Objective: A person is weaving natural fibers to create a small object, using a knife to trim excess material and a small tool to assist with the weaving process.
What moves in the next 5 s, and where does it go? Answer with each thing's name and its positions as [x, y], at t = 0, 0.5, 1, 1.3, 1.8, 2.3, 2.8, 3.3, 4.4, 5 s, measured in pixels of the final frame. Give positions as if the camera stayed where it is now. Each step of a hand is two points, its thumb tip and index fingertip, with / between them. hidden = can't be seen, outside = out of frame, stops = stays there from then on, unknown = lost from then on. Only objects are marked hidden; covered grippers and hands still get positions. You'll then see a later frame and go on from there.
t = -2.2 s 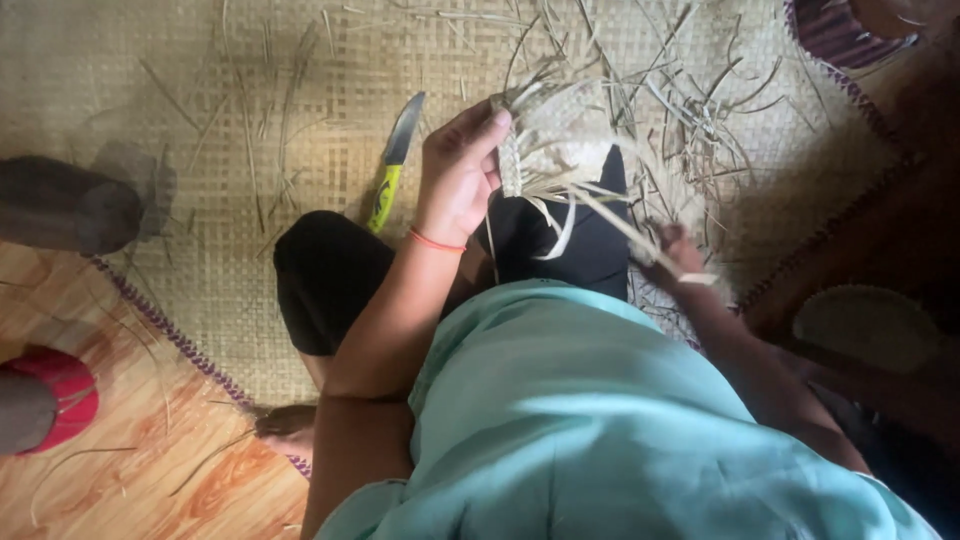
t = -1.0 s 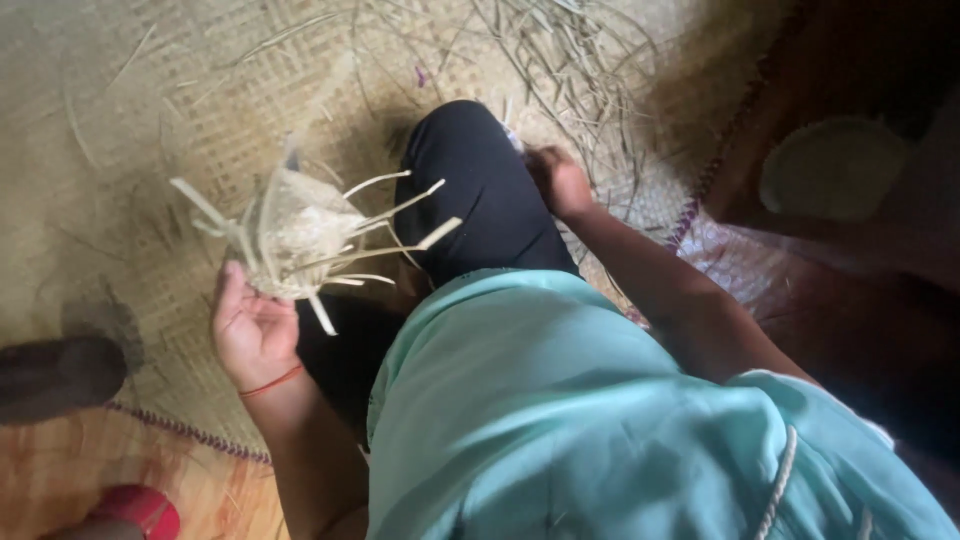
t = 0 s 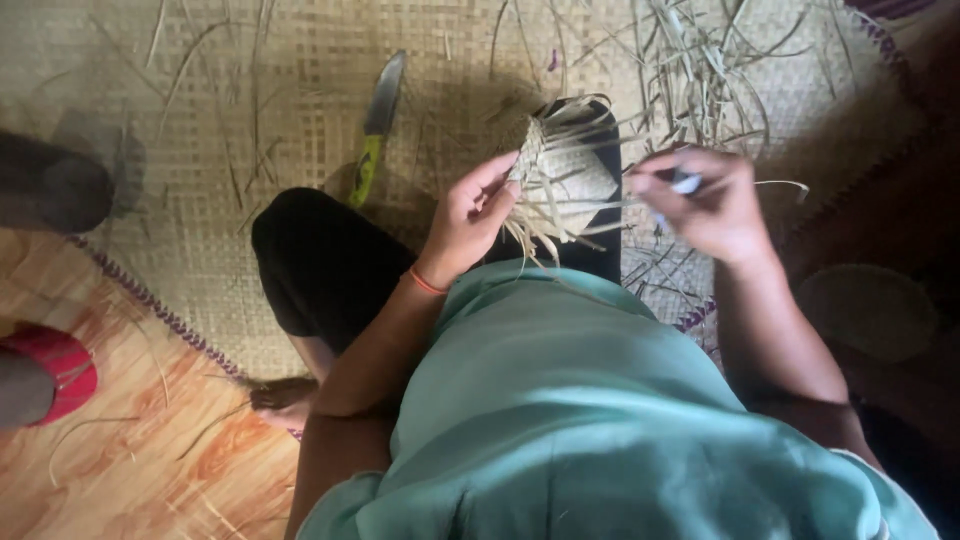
small woven straw basket: [561, 183] [550, 182] [525, 112] [377, 165] [361, 171] stops
small metal tool with white-wrapped handle: [678, 185] [654, 176] [631, 134] [590, 125] [554, 124] [545, 137] [535, 123] [526, 125] [531, 183] [505, 169]
left hand: [514, 191]/[516, 156] [505, 186]/[508, 152] [480, 178]/[488, 152] [444, 155]/[426, 117] [542, 147]/[541, 129] [534, 163]/[532, 144] [523, 150]/[524, 148] [520, 138]/[515, 132] [518, 187]/[517, 203] [497, 161]/[506, 154]
right hand: [627, 186]/[636, 172] [731, 106]/[619, 137] [647, 142]/[621, 90] [606, 137]/[590, 82] [571, 129]/[568, 83] [568, 138]/[574, 99] [553, 124]/[539, 99] [549, 117]/[531, 100] [547, 169]/[536, 161] [524, 184]/[518, 161]

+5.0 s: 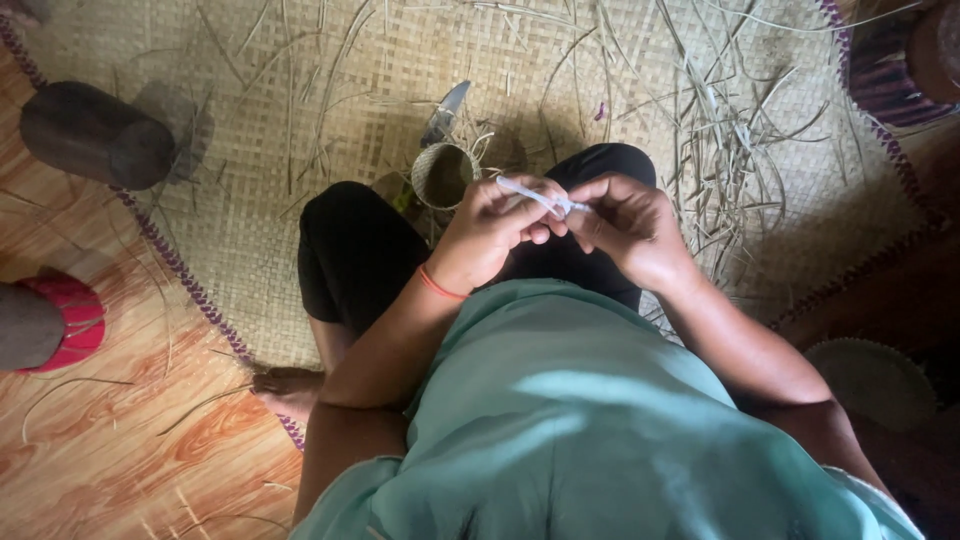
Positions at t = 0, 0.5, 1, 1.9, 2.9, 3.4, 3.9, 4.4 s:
small metal tool with white-wrapped handle: [558, 204] [558, 189] [549, 163] [550, 175] [553, 171] [549, 212] [549, 189] [549, 176]
left hand: [553, 196]/[561, 191] [545, 186]/[545, 162] [552, 182]/[571, 174] [539, 191]/[541, 187] [558, 195]/[543, 187] [542, 176]/[534, 189] [538, 188]/[547, 202] [547, 176]/[540, 174]
right hand: [572, 220]/[570, 200] [573, 204]/[571, 193] [561, 193]/[559, 183] [562, 177]/[560, 172] [562, 180]/[562, 171] [559, 219]/[553, 214] [551, 197]/[552, 183] [555, 190]/[554, 184]

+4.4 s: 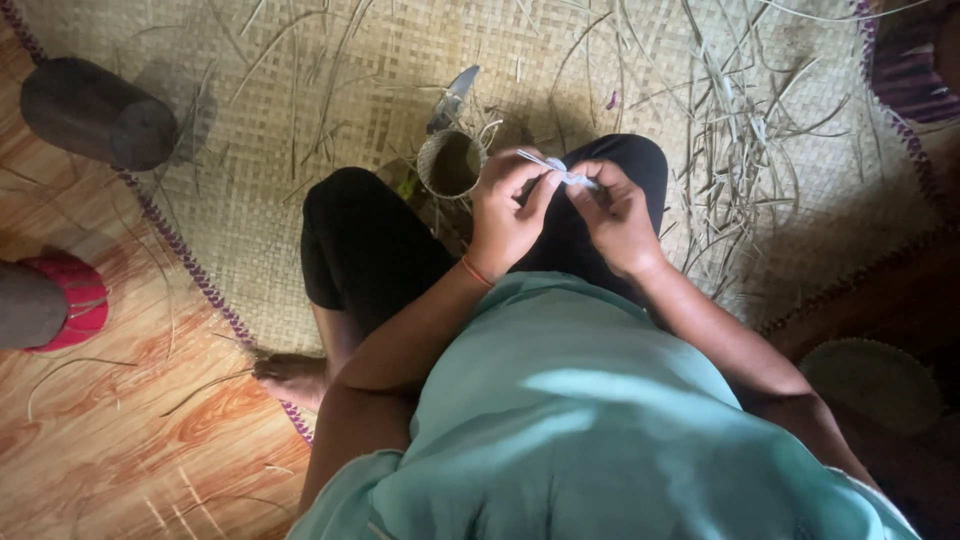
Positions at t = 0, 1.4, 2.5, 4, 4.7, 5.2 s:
small metal tool with white-wrapped handle: [561, 171] [581, 173] [569, 184] [542, 186] [546, 176] [543, 173]
left hand: [559, 172]/[553, 170] [583, 188]/[572, 196] [567, 214]/[565, 209] [543, 196]/[524, 181] [555, 195]/[544, 186] [556, 187]/[548, 178]
right hand: [567, 185]/[566, 179] [582, 184]/[571, 163] [572, 187]/[567, 165] [553, 201]/[552, 194] [544, 202]/[548, 190] [543, 200]/[543, 186]

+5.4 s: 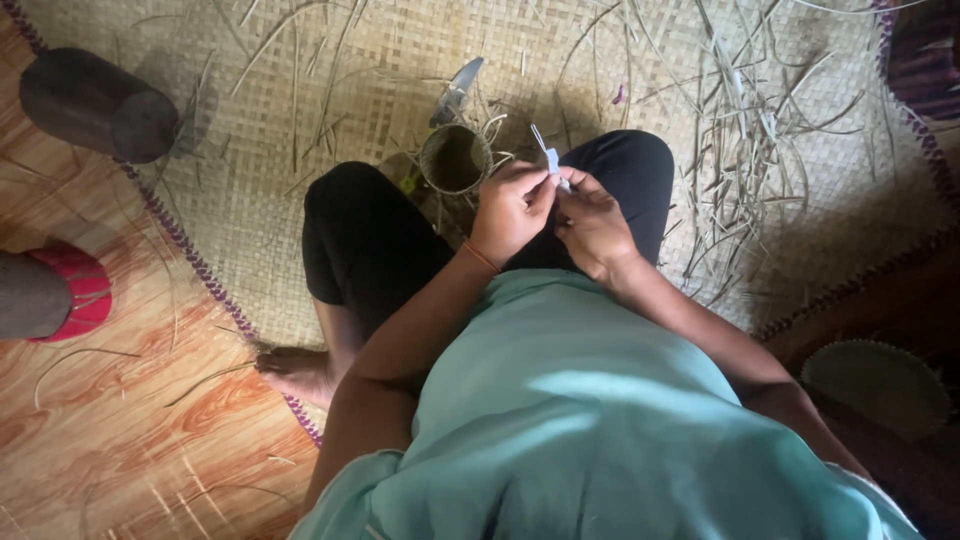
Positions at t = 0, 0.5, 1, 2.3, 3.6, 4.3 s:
small metal tool with white-wrapped handle: [552, 162] [555, 172] [564, 193] [563, 192] [568, 189] [553, 180]
left hand: [560, 174]/[554, 170] [548, 179]/[553, 175] [562, 192]/[563, 185] [561, 175]/[562, 172] [560, 163]/[558, 157] [552, 149]/[547, 136]
right hand: [552, 189]/[551, 173] [554, 188]/[549, 180] [559, 207]/[558, 193] [564, 206]/[557, 190] [558, 205]/[573, 180] [549, 182]/[551, 170]

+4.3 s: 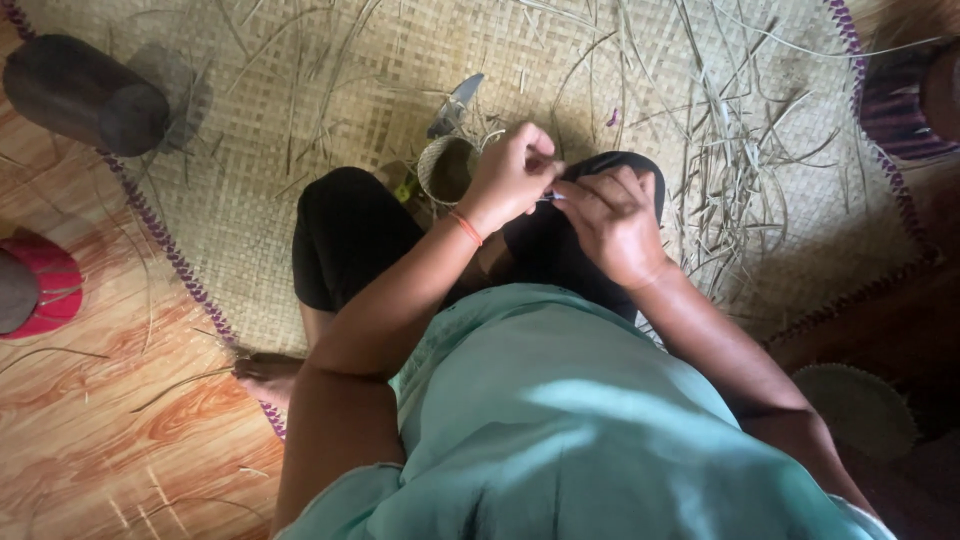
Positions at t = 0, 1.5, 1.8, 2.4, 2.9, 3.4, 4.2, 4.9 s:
small metal tool with white-wrapped handle: [557, 195] [581, 183] [580, 174] [575, 175] [573, 171] [577, 174] stops
left hand: [555, 166]/[550, 153] [555, 176]/[561, 161] [572, 177]/[575, 167] [565, 178]/[566, 168] [574, 177]/[572, 174] [573, 173]/[570, 148] [581, 170]/[582, 144] [577, 194]/[584, 192]
right hand: [552, 197]/[555, 185] [583, 180]/[577, 177] [571, 175]/[568, 174] [571, 180]/[566, 178] [570, 191]/[566, 172] [577, 188]/[576, 170] [588, 188]/[581, 164] [576, 190]/[571, 170]

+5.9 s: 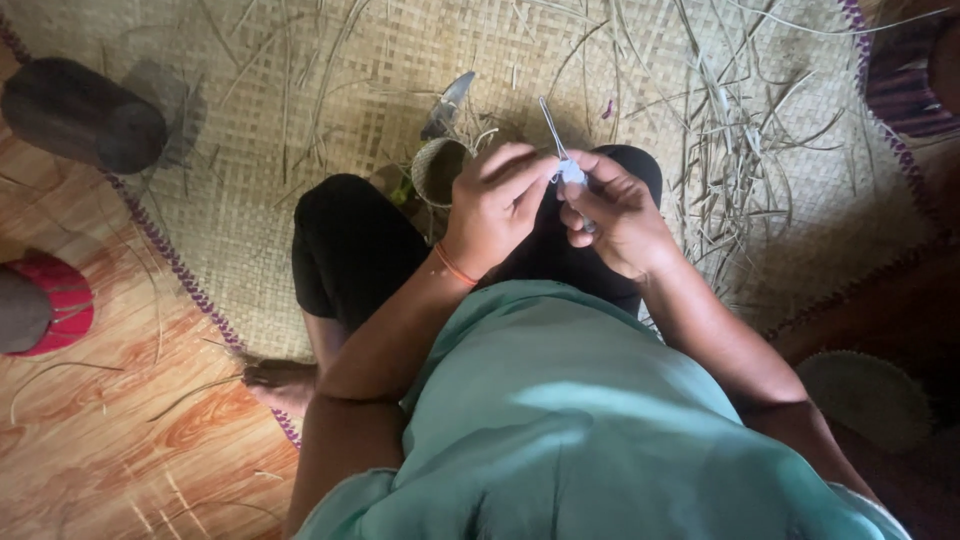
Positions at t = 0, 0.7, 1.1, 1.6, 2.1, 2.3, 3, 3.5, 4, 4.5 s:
small woven straw basket: [439, 171] [439, 171] [439, 171] [457, 144] [600, 204] [595, 209] [584, 214] [586, 224] stops
small metal tool with white-wrapped handle: [570, 172] [567, 184] [573, 201] [637, 198] [666, 170] [644, 201] [614, 216] [600, 216] [629, 229] [697, 225]
left hand: [547, 164]/[560, 165] [565, 199]/[568, 196] [562, 238]/[569, 232] [461, 153]/[463, 147] [558, 206]/[565, 193] [561, 210]/[574, 193] [560, 221]/[572, 206] [578, 222]/[573, 210] [571, 213]/[565, 217] [557, 210]/[553, 207]
right hand: [570, 187]/[561, 154] [570, 200]/[561, 174] [582, 198]/[569, 190] [639, 186]/[626, 192] [673, 188]/[660, 177] [655, 216]/[631, 220] [603, 220]/[618, 219] [584, 227]/[611, 245] [634, 246]/[628, 257] [656, 235]/[662, 234]

